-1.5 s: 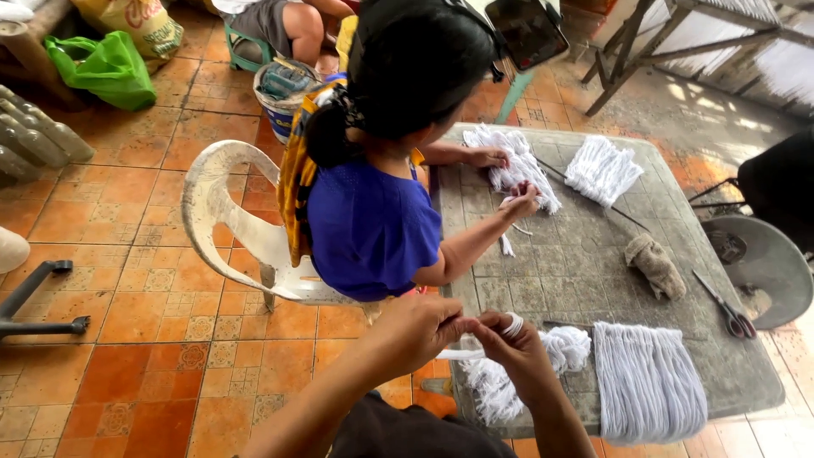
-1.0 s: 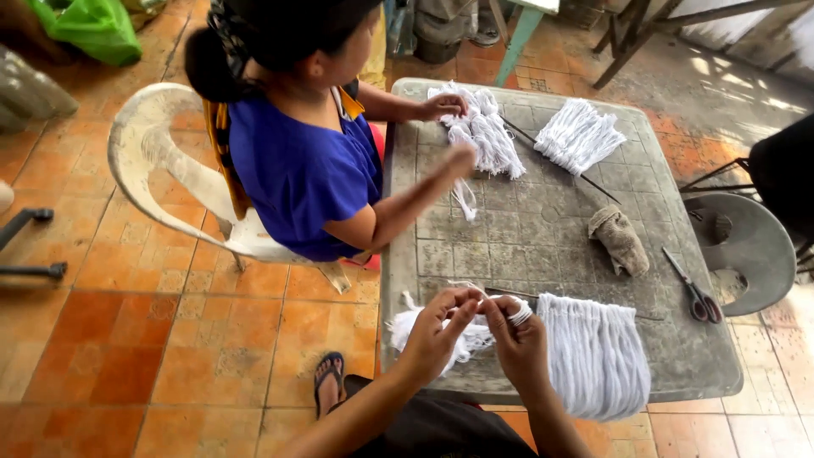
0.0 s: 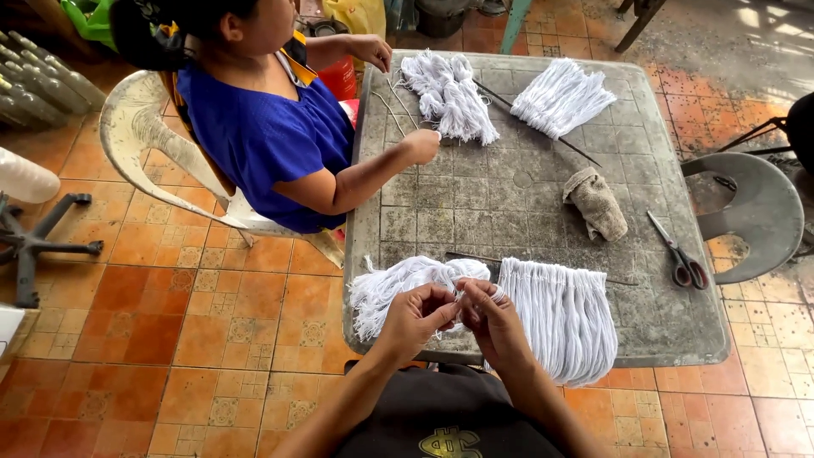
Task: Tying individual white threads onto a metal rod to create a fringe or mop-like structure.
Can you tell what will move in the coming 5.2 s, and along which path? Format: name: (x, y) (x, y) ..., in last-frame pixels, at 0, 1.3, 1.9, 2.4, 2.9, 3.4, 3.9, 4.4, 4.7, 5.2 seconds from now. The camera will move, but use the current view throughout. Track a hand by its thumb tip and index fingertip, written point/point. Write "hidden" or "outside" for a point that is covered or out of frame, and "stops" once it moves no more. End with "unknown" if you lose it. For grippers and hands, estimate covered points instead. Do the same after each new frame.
small bunch of white threads: (493, 296) (473, 300) (452, 297) (470, 306) (591, 314) (574, 308) (568, 256) (573, 271) (572, 268) (561, 285)
left hand: (460, 305)/(456, 305) (437, 306)/(439, 316) (413, 302)/(413, 313) (345, 271)/(347, 288) (386, 280)/(390, 269) (488, 277)/(486, 276) (519, 276)/(516, 279) (514, 275)/(523, 264) (527, 272)/(519, 252) (521, 275)/(517, 278)
right hand: (469, 286)/(461, 285) (445, 298)/(437, 300) (421, 298)/(414, 294) (503, 275)/(501, 279) (632, 292)/(629, 292) (575, 315)/(566, 318) (530, 265)/(528, 260) (534, 277)/(526, 275) (533, 271)/(533, 273) (527, 286)/(529, 289)

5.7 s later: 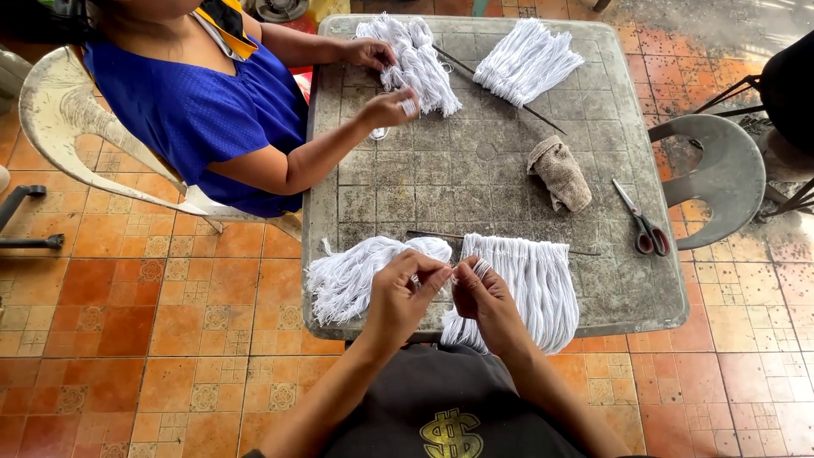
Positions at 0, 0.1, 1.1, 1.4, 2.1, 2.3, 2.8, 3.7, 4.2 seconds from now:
small bunch of white threads: (480, 270) (477, 272) (476, 259) (468, 259) (476, 267) (490, 265) (480, 267) (523, 246) (464, 260)
left hand: (449, 270)/(448, 271) (433, 263)/(435, 268) (440, 264)/(435, 266) (436, 268)/(432, 272) (473, 280)/(457, 266) (457, 282)/(455, 314) (461, 265)/(461, 263) (411, 264)/(410, 262) (405, 261)/(408, 259)
right hand: (462, 266)/(456, 279) (458, 266)/(453, 280) (441, 277)/(441, 269) (432, 282)/(436, 268) (505, 248)/(464, 230) (527, 245)/(494, 210) (497, 250)/(470, 222) (527, 241)/(523, 232) (429, 257)/(434, 256)

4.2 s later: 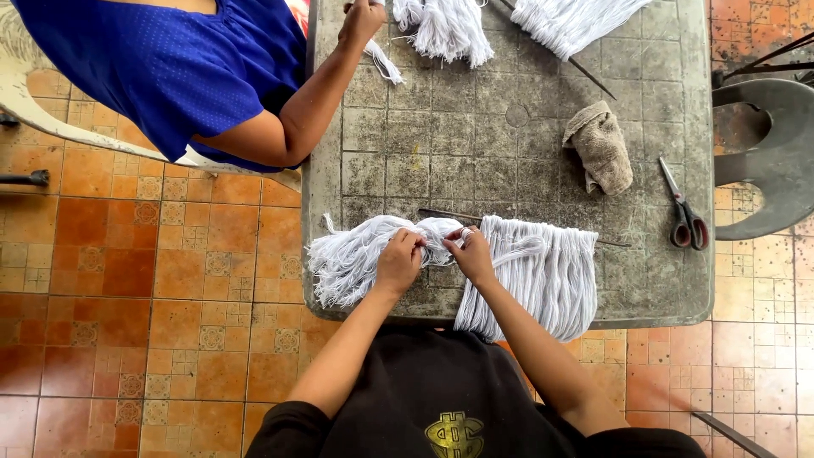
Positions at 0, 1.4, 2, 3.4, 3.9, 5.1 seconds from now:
small bunch of white threads: (483, 248) (558, 273) (502, 320) (544, 315) (529, 336) (501, 302)
loose hank of white threads: (369, 252) (353, 247) (347, 259) stops
left hand: (418, 250)/(422, 248) (383, 240)/(379, 216) (458, 250)/(476, 259) (489, 336)/(485, 299) (517, 349)/(493, 278) (468, 321)/(473, 327)
right hand: (444, 242)/(449, 240) (522, 278)/(521, 286) (480, 323)/(478, 325) (490, 318)/(503, 332) (484, 332)/(501, 347) (433, 331)/(442, 332)

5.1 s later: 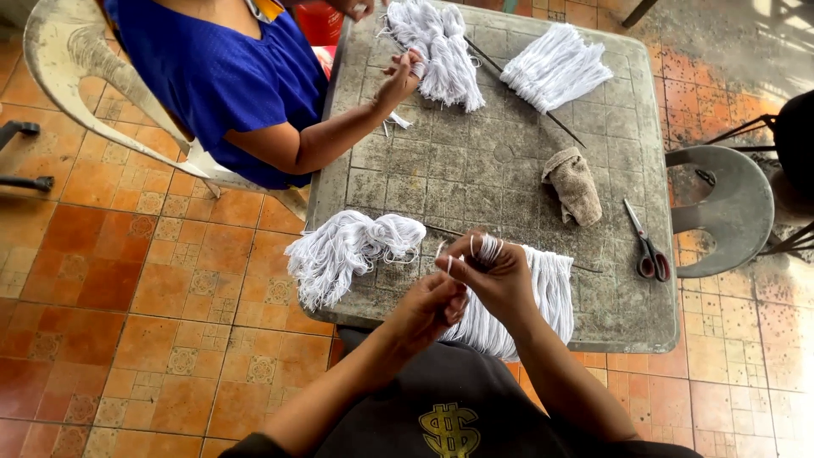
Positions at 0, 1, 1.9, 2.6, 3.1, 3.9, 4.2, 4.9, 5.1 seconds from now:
small bunch of white threads: (486, 252) (508, 263) (502, 267) (510, 276) (511, 263) (509, 257) (481, 256) (487, 264) (476, 263)
left hand: (457, 282)/(461, 289) (472, 257)/(469, 259) (459, 252)/(458, 262) (455, 249)/(452, 260) (469, 254)/(461, 263) (465, 250)/(460, 256) (477, 242)/(475, 242) (466, 270)/(462, 271) (468, 265)/(466, 251)
right hand: (430, 258)/(437, 260) (480, 260)/(480, 265) (484, 268)/(473, 270) (477, 270)/(471, 272) (466, 270)/(465, 263) (471, 261)/(473, 264) (476, 259)/(478, 267) (509, 247)/(475, 232) (497, 254)/(463, 237)

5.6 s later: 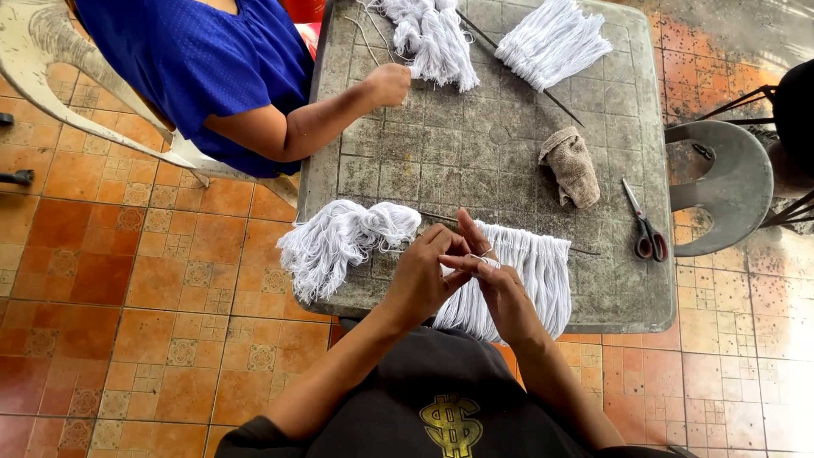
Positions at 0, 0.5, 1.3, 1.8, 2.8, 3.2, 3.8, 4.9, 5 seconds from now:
small bunch of white threads: (483, 262) (492, 256) (520, 223) (427, 228) (427, 225) (477, 229) (536, 240) (486, 268) (482, 271)
left hand: (474, 264)/(467, 257) (464, 274)/(463, 280) (390, 243)/(395, 240) (383, 230)/(385, 228) (391, 224)/(390, 225) (377, 230)/(385, 217) (472, 244)/(491, 228) (461, 264)/(452, 280) (454, 266)/(447, 282)
right hand: (481, 268)/(443, 255) (517, 233)/(487, 220) (565, 195)/(552, 213) (402, 233)/(400, 228) (392, 227)/(395, 223) (448, 247)/(453, 249) (503, 237)/(503, 236) (465, 262)/(456, 259) (457, 268)/(451, 267)

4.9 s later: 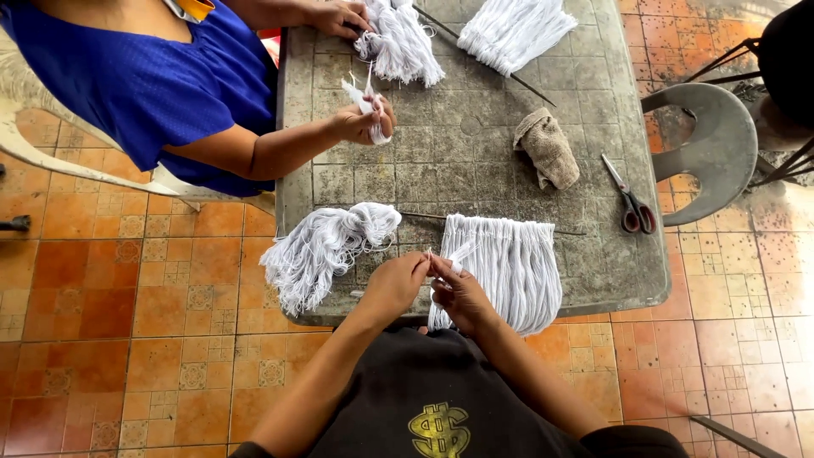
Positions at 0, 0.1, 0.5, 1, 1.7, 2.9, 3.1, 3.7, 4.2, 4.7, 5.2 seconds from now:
small bunch of white threads: (454, 262) (450, 266) (442, 262) (427, 282) (472, 247) (472, 278) (479, 265) (450, 286) (446, 292) (548, 252) (487, 255)
left hand: (426, 261)/(421, 279) (419, 264)/(415, 281) (402, 279)/(407, 294) (402, 289)/(398, 304) (383, 308)/(388, 325) (422, 297)/(432, 296) (401, 293)/(409, 316) (428, 283)/(425, 284) (428, 281)/(425, 284) (348, 275)/(362, 286) (365, 273)/(368, 274)
right hand: (432, 259)/(425, 257) (425, 265)/(421, 265) (433, 247)/(423, 251) (403, 277)/(401, 285) (455, 239)/(443, 236) (434, 276)/(432, 268) (451, 264)/(447, 275) (418, 294)/(427, 306) (421, 299)/(433, 314) (533, 223)/(532, 240) (459, 262)/(477, 261)

